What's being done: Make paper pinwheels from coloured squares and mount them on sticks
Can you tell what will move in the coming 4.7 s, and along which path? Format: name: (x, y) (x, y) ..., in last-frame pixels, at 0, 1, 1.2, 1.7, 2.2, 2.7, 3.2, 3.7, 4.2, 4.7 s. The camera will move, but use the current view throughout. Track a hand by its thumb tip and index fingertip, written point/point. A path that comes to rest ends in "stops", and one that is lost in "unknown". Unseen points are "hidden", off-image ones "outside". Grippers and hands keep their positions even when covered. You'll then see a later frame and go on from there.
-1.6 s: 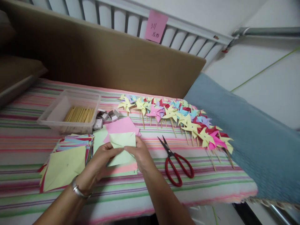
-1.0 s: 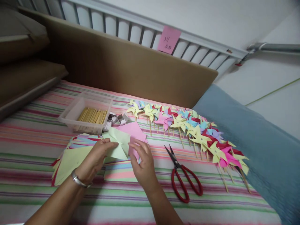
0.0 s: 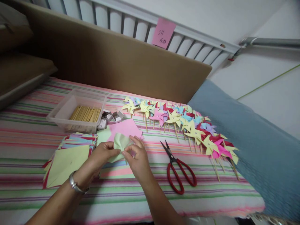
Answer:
light green paper pinwheel: (120, 148) (128, 165) (128, 163) (128, 148) (120, 145) (116, 144) (121, 150) (122, 151) (126, 160) (129, 151)
left hand: (123, 150)/(122, 151) (125, 166)/(125, 169) (126, 163)/(126, 164) (130, 150)/(129, 148) (120, 144)/(117, 144) (116, 145)/(114, 145) (124, 150)/(123, 150) (125, 151)/(123, 151) (126, 162)/(126, 164) unknown
right hand: (125, 152)/(124, 153) (126, 164)/(124, 153) (126, 163)/(124, 153) (130, 149)/(130, 139) (130, 145)/(131, 138) (124, 153)/(121, 154) (125, 152)/(124, 153) (126, 152)/(125, 154) (128, 159)/(124, 147) (131, 149)/(132, 138)

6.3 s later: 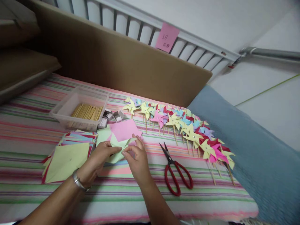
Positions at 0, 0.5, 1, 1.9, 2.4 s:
light green paper pinwheel: (119, 149) (120, 150) (120, 149) (120, 145) (126, 150)
right hand: (124, 152)/(123, 152) (126, 149)/(125, 152) (128, 150)/(127, 149) (132, 145)/(133, 145) (129, 149)/(129, 152)

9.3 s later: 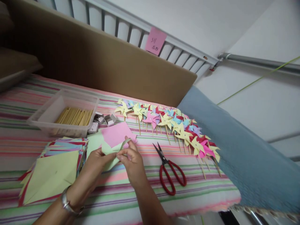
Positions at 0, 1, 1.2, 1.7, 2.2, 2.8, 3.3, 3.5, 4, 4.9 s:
light green paper pinwheel: (114, 154) (114, 154) (114, 155) (115, 156) (117, 158) (117, 157) (117, 157) (116, 157) (94, 158) (32, 165)
left hand: (120, 152)/(119, 149) (119, 152)/(120, 150) (119, 152)/(120, 151) (121, 154)/(123, 148) (122, 156)/(122, 154) (122, 156)/(119, 158) (122, 156)/(124, 150) (121, 156)/(123, 149) (96, 160)/(96, 157) (24, 168)/(42, 164)
right hand: (119, 155)/(117, 155) (120, 155)/(119, 157) (120, 155)/(120, 156) (121, 155)/(123, 157) (122, 155)/(124, 157) (121, 155)/(123, 157) (121, 155)/(124, 154) (121, 155)/(123, 153) (115, 123)/(116, 123) (74, 122)/(76, 123)

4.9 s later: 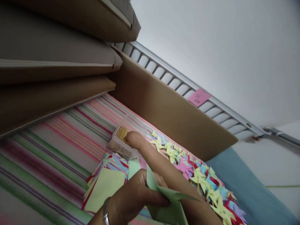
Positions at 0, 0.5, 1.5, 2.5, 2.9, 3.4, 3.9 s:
light green paper pinwheel: (169, 200) (170, 202) (179, 208) stops
wooden stick: hidden (169, 155) (177, 198) stops
right hand: (127, 141)/(126, 142) (169, 151)/(163, 144) (176, 203)/(176, 201) (175, 209)/(175, 202) (176, 210)/(175, 202) (175, 208)/(175, 202) (175, 205)/(175, 202)

